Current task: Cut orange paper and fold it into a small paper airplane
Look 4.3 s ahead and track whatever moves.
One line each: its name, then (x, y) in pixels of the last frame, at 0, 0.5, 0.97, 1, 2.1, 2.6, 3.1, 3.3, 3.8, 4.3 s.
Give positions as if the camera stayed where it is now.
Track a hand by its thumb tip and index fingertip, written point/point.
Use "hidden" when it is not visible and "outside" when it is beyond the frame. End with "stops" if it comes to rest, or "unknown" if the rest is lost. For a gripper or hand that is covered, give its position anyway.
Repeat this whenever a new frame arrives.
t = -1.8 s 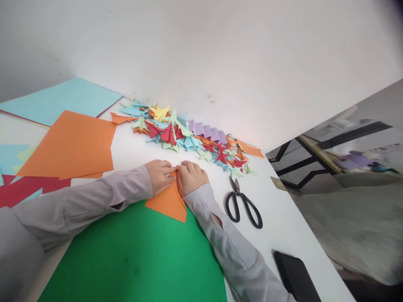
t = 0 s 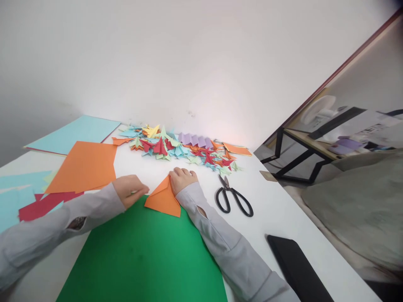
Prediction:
folded orange paper: (165, 200) (165, 197) (172, 193) (172, 193) (173, 194) (172, 196) (172, 197) (173, 196) (172, 195) (164, 205)
left hand: (148, 186)/(150, 190) (170, 181)/(166, 174) (180, 175)/(175, 174) (181, 175)/(175, 175) (175, 163)/(177, 167) (174, 164)/(176, 168) (175, 166)/(174, 169) (174, 164)/(174, 169) (174, 167)/(173, 169) (176, 176)/(172, 180)
right hand: (172, 177)/(170, 175) (172, 175)/(170, 172) (179, 167)/(181, 175) (177, 168)/(181, 175) (172, 174)/(175, 178) (171, 176)/(172, 180) (170, 176)/(171, 180) (170, 176)/(171, 180) (170, 175)/(172, 179) (173, 170)/(178, 179)

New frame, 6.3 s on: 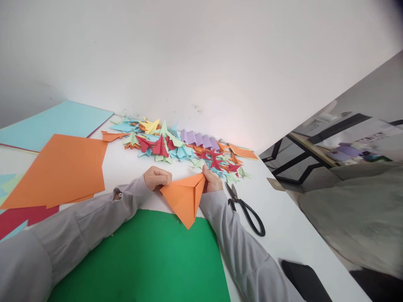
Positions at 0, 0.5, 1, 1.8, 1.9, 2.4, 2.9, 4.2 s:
folded orange paper: (184, 196) (167, 213) (162, 169) (161, 159) (160, 159) (152, 153) (155, 154) (165, 168)
left hand: (169, 183)/(165, 188) (179, 190)/(168, 194) (175, 173)/(174, 183) (180, 173)/(177, 177) (180, 172)/(177, 176) (175, 165)/(173, 170) (176, 167)/(174, 170) (176, 170)/(173, 170)
right hand: (201, 165)/(204, 178) (187, 173)/(186, 186) (190, 175)/(187, 179) (174, 182)/(174, 191) (175, 182)/(173, 191) (175, 184)/(171, 186) (174, 180)/(172, 189) (178, 184)/(175, 177)

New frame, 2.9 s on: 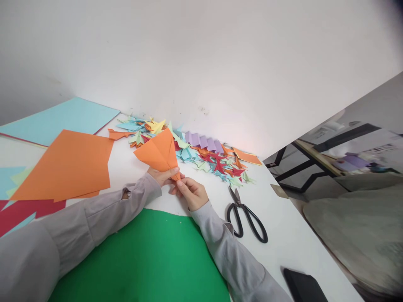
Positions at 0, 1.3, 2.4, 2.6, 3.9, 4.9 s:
folded orange paper: (161, 154) (170, 169) (182, 161) (183, 163) (190, 169) (202, 170)
left hand: (182, 168)/(179, 171) (181, 171)/(178, 171) (184, 179)/(177, 171) (183, 181)/(178, 172) (183, 194)/(173, 182) (186, 193)/(174, 189)
right hand: (179, 181)/(176, 190) (183, 186)/(180, 178) (193, 178)/(194, 167) (189, 178)/(184, 171) (198, 172)/(195, 176) (193, 174)/(194, 171)

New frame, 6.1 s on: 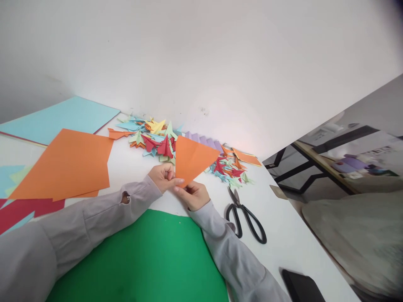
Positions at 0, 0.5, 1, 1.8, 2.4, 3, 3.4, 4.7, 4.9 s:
folded orange paper: (191, 159) (185, 158) (180, 162) (178, 160) (173, 167) (191, 163) (188, 167) (186, 169) (183, 172)
left hand: (187, 181)/(168, 178) (185, 179)/(166, 175) (172, 159)/(155, 162) (185, 189)/(181, 178) (176, 164)/(171, 161) (183, 190)/(180, 181) (181, 195)/(179, 187) (180, 180)/(183, 168) (180, 181)/(182, 174)
right hand: (176, 187)/(178, 190) (175, 186)/(175, 196) (174, 190)/(177, 199) (171, 192)/(174, 201) (169, 191)/(176, 204) (181, 179)/(182, 191) (196, 172)/(196, 182) (184, 184)/(185, 179) (183, 184)/(185, 175)

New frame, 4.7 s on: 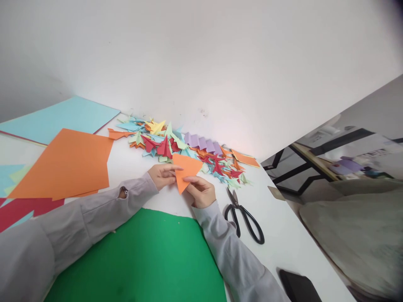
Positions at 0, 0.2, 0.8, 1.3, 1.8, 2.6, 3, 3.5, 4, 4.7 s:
folded orange paper: (185, 169) (182, 172) (185, 167) (182, 169) (177, 171) (178, 178) stops
left hand: (180, 181)/(182, 169) (180, 182)/(182, 174) (182, 180)/(181, 178) (182, 173)/(180, 175) (171, 181)/(174, 182) (172, 180)/(171, 180) (171, 180)/(172, 178) (171, 180)/(171, 181) (171, 180)/(170, 183) (172, 184)/(170, 180)
right hand: (184, 184)/(184, 180) (182, 184)/(184, 176) (183, 179)/(183, 181) (185, 177)/(185, 178) (179, 184)/(178, 180) (181, 184)/(181, 191) (183, 181)/(184, 189) stops

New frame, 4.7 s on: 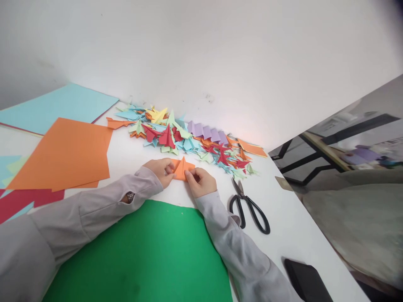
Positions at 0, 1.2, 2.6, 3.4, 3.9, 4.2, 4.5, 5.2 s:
left hand: (174, 174)/(173, 170) (174, 176)/(176, 178) (174, 175)/(174, 179) (173, 179)/(172, 181) (175, 182)/(175, 181) (180, 190)/(178, 185) (182, 193)/(182, 178) (181, 193)/(179, 183)
right hand: (186, 171)/(188, 179) (183, 174)/(188, 182) (185, 175)/(188, 180) (185, 174)/(190, 178) (185, 174)/(191, 178) (185, 174)/(191, 178) (185, 174)/(191, 180) (191, 178)/(194, 183)

